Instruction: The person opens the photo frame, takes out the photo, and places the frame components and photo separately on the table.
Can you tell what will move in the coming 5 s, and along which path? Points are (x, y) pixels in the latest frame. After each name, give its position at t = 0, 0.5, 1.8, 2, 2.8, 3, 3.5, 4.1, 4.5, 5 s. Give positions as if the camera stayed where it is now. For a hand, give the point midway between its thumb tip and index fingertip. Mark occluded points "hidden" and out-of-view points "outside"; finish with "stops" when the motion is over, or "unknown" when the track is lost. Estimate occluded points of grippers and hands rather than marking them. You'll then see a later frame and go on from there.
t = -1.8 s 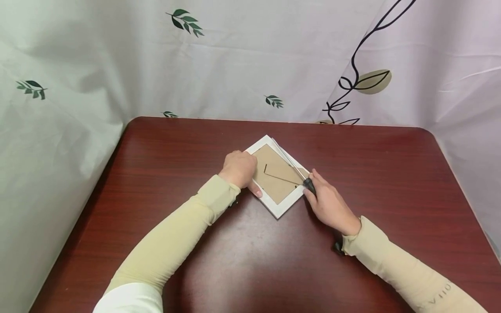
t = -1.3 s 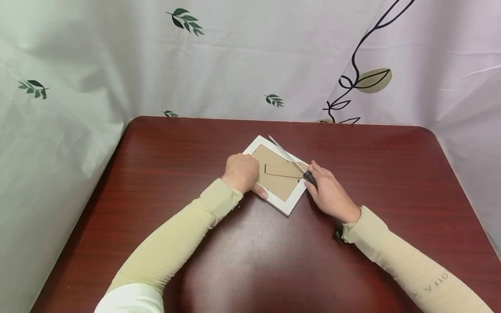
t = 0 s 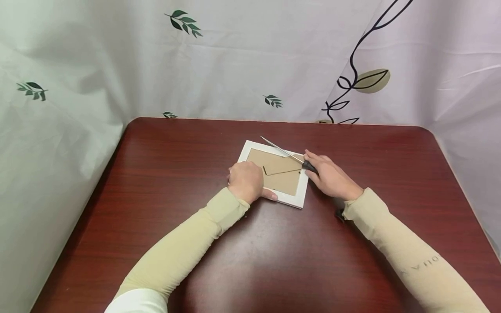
black-handled screwdriver: (292, 156) (289, 150) (290, 149) (294, 146) (305, 175) (307, 181) (307, 187) stops
left hand: (258, 193) (263, 192) (249, 171) (253, 166) unknown
right hand: (303, 163) (301, 156) (301, 156) (305, 157) (311, 195) (311, 199) (312, 206) stops

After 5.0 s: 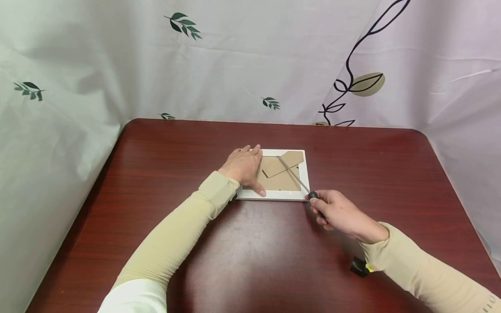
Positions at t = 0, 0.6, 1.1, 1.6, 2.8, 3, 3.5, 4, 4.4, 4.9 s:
black-handled screwdriver: (303, 185) (302, 185) (301, 185) (300, 186) (299, 187) (301, 185) (298, 187) (291, 191) stops
right hand: (308, 207) (308, 208) (305, 206) (303, 205) (300, 208) (300, 209) (300, 209) (295, 214) (294, 213) (299, 202)

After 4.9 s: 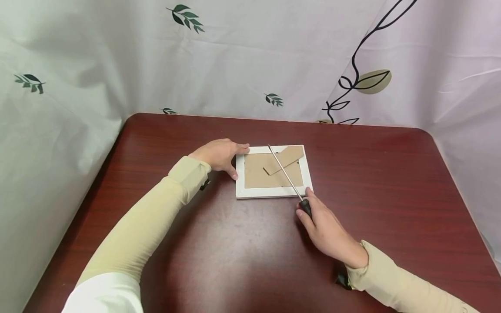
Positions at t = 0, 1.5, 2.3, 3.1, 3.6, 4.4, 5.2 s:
black-handled screwdriver: (293, 186) (295, 165) (292, 155) (288, 146) (284, 142) (281, 140) (296, 157)
left hand: (239, 165) (234, 180) (239, 191) (250, 201) (261, 205) (269, 207) (252, 164)
right hand: (301, 200) (304, 179) (301, 168) (296, 159) (293, 157) (291, 153) (298, 177)

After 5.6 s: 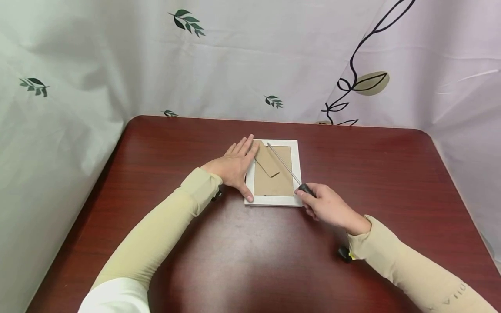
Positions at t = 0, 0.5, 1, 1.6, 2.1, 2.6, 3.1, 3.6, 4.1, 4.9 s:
black-handled screwdriver: (294, 177) (293, 178) (288, 178) (288, 178) (288, 178) (288, 177) (288, 176) (287, 176) (286, 176) (290, 190)
right hand: (297, 200) (293, 200) (292, 200) (290, 199) (291, 199) (291, 199) (290, 197) (289, 197) (289, 198) (292, 213)

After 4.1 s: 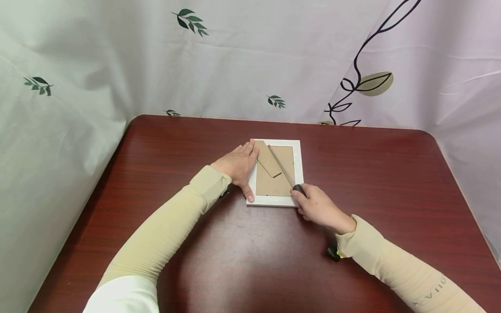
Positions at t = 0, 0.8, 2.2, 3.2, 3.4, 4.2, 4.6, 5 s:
black-handled screwdriver: (289, 177) (292, 190) (286, 198) (289, 191) (291, 190) (294, 186) stops
left hand: (253, 173) (260, 157) (260, 159) (257, 161) (257, 160) (254, 163) (253, 165) (251, 168)
right hand: (291, 198) (294, 214) (288, 222) (292, 216) (294, 215) (296, 210) (297, 207) (299, 203)

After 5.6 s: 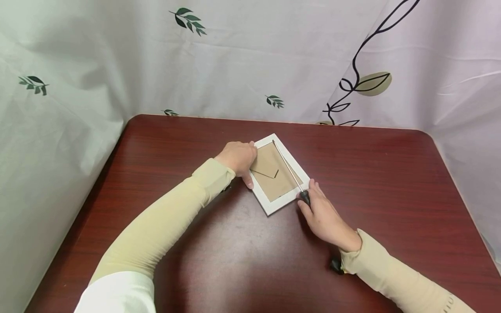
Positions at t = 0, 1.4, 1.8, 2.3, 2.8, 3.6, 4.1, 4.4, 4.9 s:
black-handled screwdriver: (294, 177) (295, 163) (292, 162) (291, 155) (288, 151) (290, 147) (306, 157) (306, 169) (296, 186)
left hand: (249, 171) (251, 185) (253, 186) (256, 187) (260, 188) (259, 187) (258, 161) (259, 160) (256, 165)
right hand: (299, 197) (305, 177) (304, 173) (304, 166) (302, 161) (299, 161) (309, 179) (306, 194) (299, 208)

